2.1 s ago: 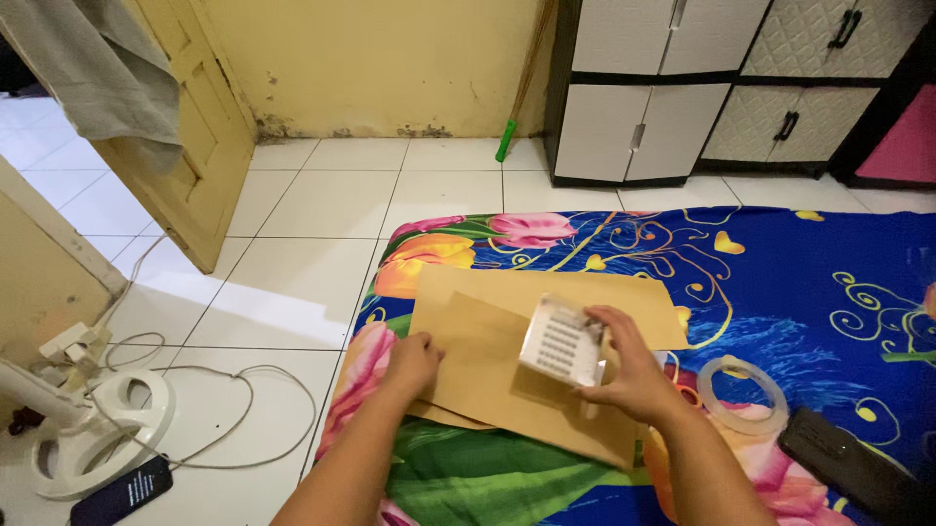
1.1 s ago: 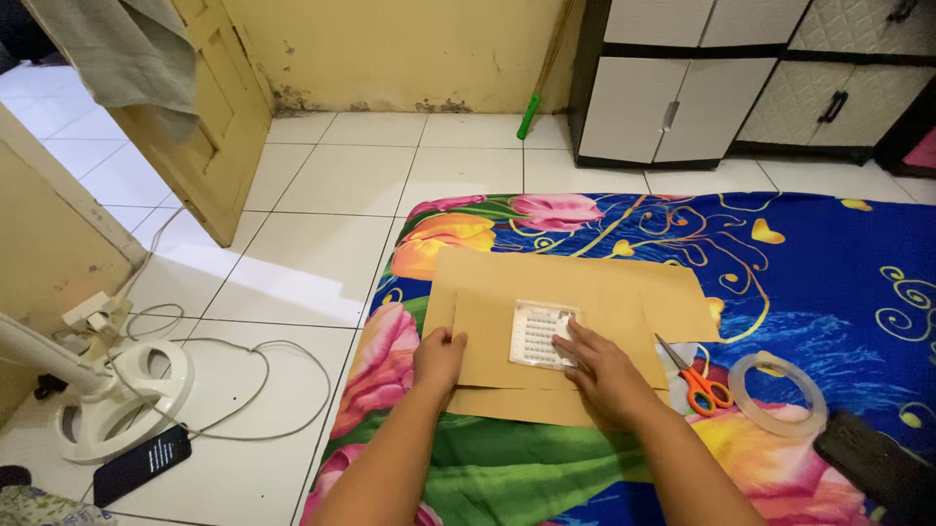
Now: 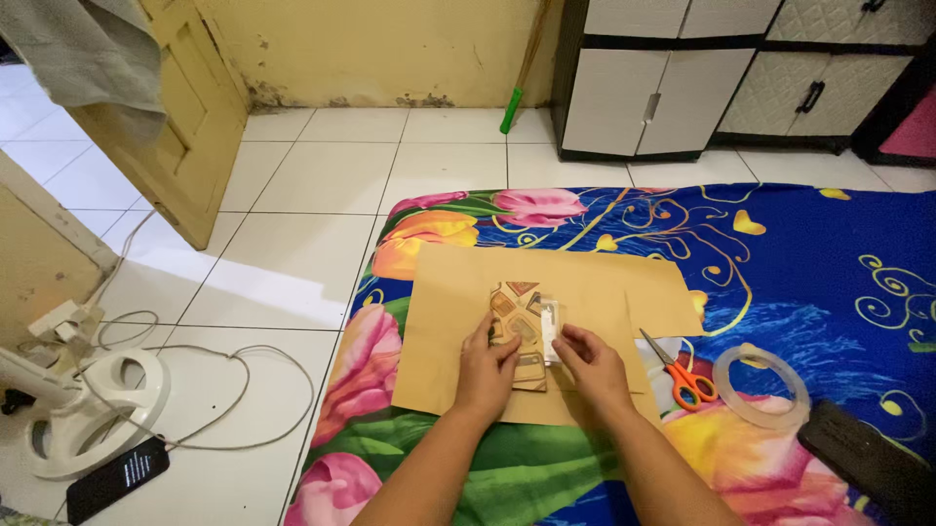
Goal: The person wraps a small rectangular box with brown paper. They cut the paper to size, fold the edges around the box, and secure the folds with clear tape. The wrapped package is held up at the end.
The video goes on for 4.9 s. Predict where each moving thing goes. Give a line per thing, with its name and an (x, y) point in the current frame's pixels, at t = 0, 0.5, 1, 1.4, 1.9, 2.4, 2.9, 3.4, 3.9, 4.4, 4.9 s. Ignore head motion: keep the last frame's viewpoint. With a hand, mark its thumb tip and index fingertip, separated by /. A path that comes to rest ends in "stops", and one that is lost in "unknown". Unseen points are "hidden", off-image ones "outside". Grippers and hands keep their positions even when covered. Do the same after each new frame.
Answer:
small clear and white box: (547, 329) (543, 326) (554, 315) (554, 311) (535, 309) (528, 313) hidden hidden hidden (516, 311) (543, 314)
brown patterned wrapping paper piece: (544, 338) (543, 332) (556, 322) (552, 318) (540, 308) (548, 311) (521, 307) (512, 299) (516, 304) (526, 309) (538, 321)
left hand: (517, 355)/(520, 337) (514, 353)/(493, 308) (516, 326)/(521, 321) (518, 324)/(521, 319) (493, 316)/(497, 310) (489, 318)/(492, 312) (514, 315)/(517, 307) (469, 292)/(499, 292) (490, 291)/(504, 301) (472, 325)/(480, 328) (504, 353)/(513, 345)
right hand: (557, 345)/(563, 330) (547, 347)/(557, 327) (546, 333)/(558, 301) (546, 328)/(562, 291) (638, 301)/(641, 283) (623, 329)/(622, 331) (541, 343)/(549, 345) (515, 357)/(522, 347) (502, 388)/(535, 302) (617, 320)/(666, 302) (568, 331)/(568, 314)

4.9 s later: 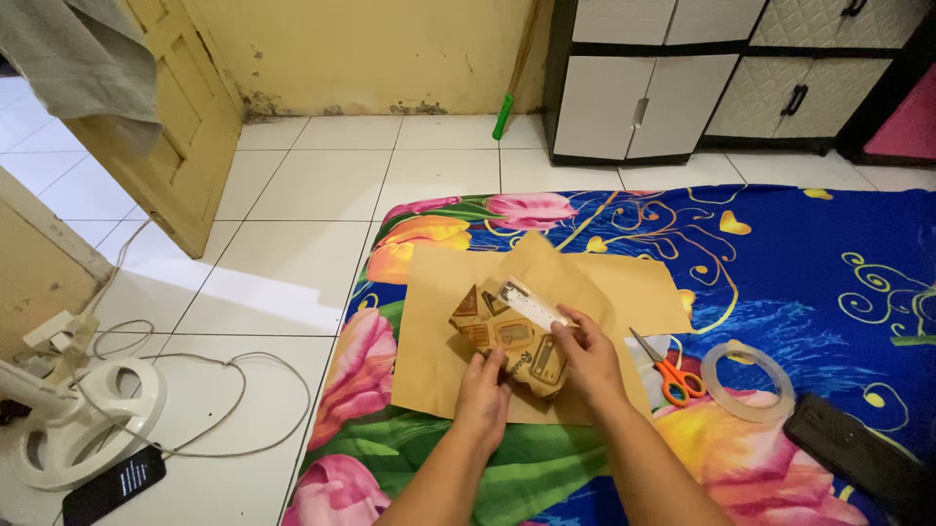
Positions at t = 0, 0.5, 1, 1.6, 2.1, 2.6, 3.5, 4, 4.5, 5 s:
small clear and white box: (532, 310) (537, 333) (504, 314) (532, 312) (535, 348) stops
brown patterned wrapping paper piece: (528, 317) (524, 345) (502, 314) (526, 305) (526, 334) (519, 336) (520, 339) (525, 339) (521, 339) (527, 380)
roll of clear tape: (746, 383) (746, 383) (746, 383) (746, 383) (746, 383) (746, 383) (746, 383) (751, 372) (711, 253) (529, 289)
left hand: (496, 348)/(504, 341) (501, 351)/(501, 346) (479, 340)/(476, 345) (483, 336)/(487, 333) (473, 352)/(461, 343) (528, 370)/(526, 334) (538, 369)/(532, 338) (539, 370)/(532, 341) (540, 365)/(533, 361) (493, 291)/(497, 278)
right hand: (557, 326)/(557, 311) (566, 333)/(558, 319) (580, 316)/(591, 307) (557, 341)/(555, 335) (552, 358)/(552, 359) (559, 348)/(582, 328) (579, 345)/(573, 335) (710, 352)/(719, 359) (682, 294)/(691, 278) (546, 337)/(557, 302)

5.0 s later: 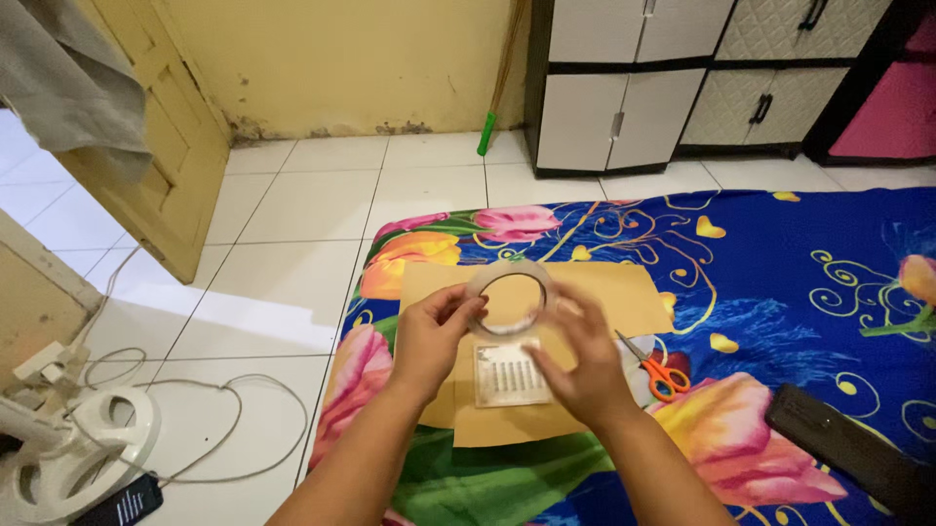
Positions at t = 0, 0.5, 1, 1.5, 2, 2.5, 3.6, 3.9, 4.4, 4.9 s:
roll of clear tape: (510, 298) (527, 298) (534, 378) (518, 391) (504, 382) (490, 362) (514, 405) stops
orange-handled scissors: (655, 371) (655, 371) (655, 371) (655, 371) (647, 369) (655, 376) (588, 362) stops
small green tape tab: hidden (572, 285) (560, 296) (546, 309) (505, 288) (491, 273) (544, 312) (543, 313) (542, 314) (536, 307)
left hand: (479, 304)/(483, 291) (519, 332)/(518, 306) (535, 353)/(527, 301) (546, 357)/(535, 320) (515, 341)/(519, 300) (495, 328)/(505, 284) (534, 359)/(552, 327) (535, 362)/(551, 332) (533, 363)/(550, 333) (525, 365)/(546, 322)
right hand: (531, 345)/(539, 311) (576, 304)/(577, 283) (545, 318)/(541, 318) (549, 305)/(551, 303) (653, 373)/(658, 360) (666, 402)/(674, 388) (616, 382)/(589, 362) (616, 386)/(587, 363) stops

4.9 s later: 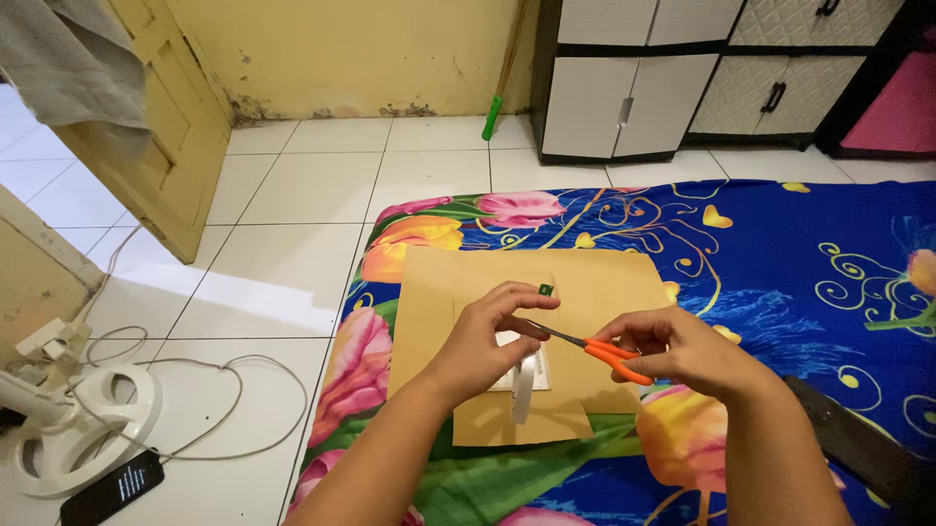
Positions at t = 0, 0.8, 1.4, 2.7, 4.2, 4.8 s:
roll of clear tape: (524, 386) (522, 382) (519, 383) (528, 396) (517, 360) (545, 368)
orange-handled scissors: (595, 348) (594, 344) (591, 344) (677, 371) stops
small green tape tab: (546, 289) hidden hidden (581, 302) hidden (629, 307)
left hand: (533, 348)/(555, 305) (534, 346)/(552, 285) (535, 338)/(555, 289) (546, 357)/(582, 290) (528, 318)/(513, 241) (529, 313)/(499, 237)
right hand: (623, 374)/(598, 349) (625, 371)/(598, 346) (619, 366)/(596, 342) (620, 314)/(612, 299) (610, 318)/(611, 308) (529, 327)/(518, 312)

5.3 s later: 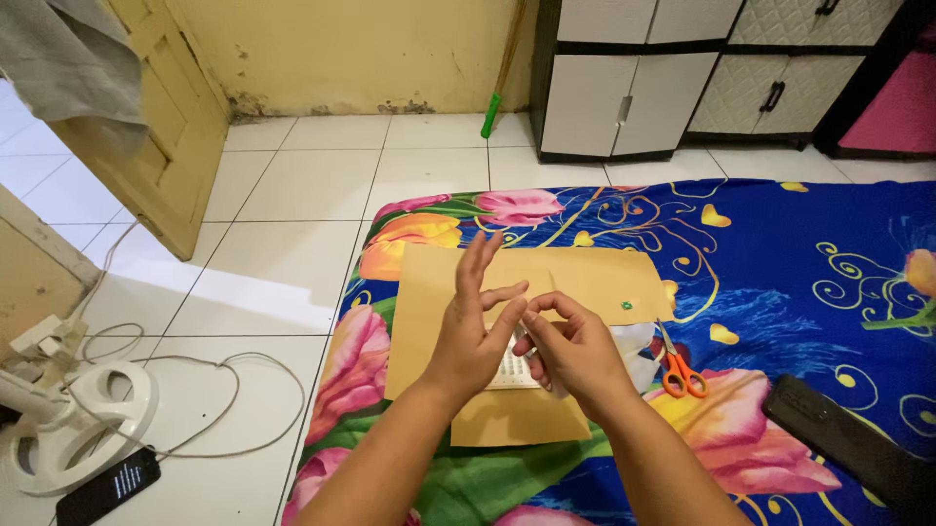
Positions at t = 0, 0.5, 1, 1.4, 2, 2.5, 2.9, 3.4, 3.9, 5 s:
roll of clear tape: (546, 361) (543, 350) (536, 352) (526, 360) (486, 337) (486, 319) (507, 327) (504, 326) (510, 334) (505, 336)
orange-handled scissors: (676, 367) (676, 367) (676, 367) (676, 367) (671, 360) (714, 316) (573, 280) (564, 284) (568, 295) (591, 289)
left hand: (517, 301)/(474, 234) (513, 290)/(505, 273) (520, 293)/(512, 268) (511, 296)/(509, 290) (487, 267)/(487, 263) (457, 242)/(477, 250) (505, 293)/(510, 251) (506, 292)/(510, 254) (515, 298)/(519, 259) (513, 290)/(498, 225)
right hand: (527, 312)/(522, 317) (539, 302)/(534, 306) (530, 306)/(525, 310) (517, 324)/(510, 311) (668, 362)/(686, 361) (715, 340)/(716, 324) (599, 315)/(585, 283) (588, 299)/(571, 284) (594, 320)/(576, 300) (566, 325)/(574, 282)

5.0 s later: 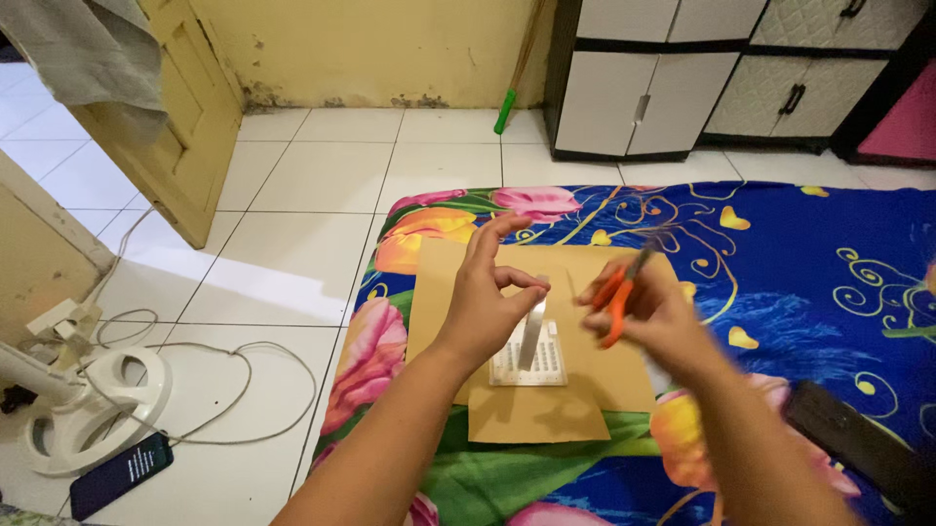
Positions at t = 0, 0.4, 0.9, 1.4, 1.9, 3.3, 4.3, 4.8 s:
roll of clear tape: (531, 333) (541, 328) (558, 350) (550, 347) (558, 340) (546, 299) (575, 327) (599, 348)
orange-handled scissors: (623, 289) (567, 303) (603, 291) (636, 298) (625, 287) (632, 289) (653, 305) (675, 323)
left hand: (540, 288)/(528, 222) (540, 281)/(488, 188) (555, 300)/(513, 167) (546, 294)/(521, 152) (555, 290)/(521, 142) (553, 246)/(514, 95) (577, 239)/(528, 88) (640, 270)/(629, 128)
right hand: (591, 324)/(600, 281) (544, 328)/(562, 306) (571, 315)/(582, 299) (640, 347)/(626, 312) (630, 335)/(617, 301) (659, 351)/(652, 284) (609, 348)/(630, 302) (665, 380)/(667, 323)

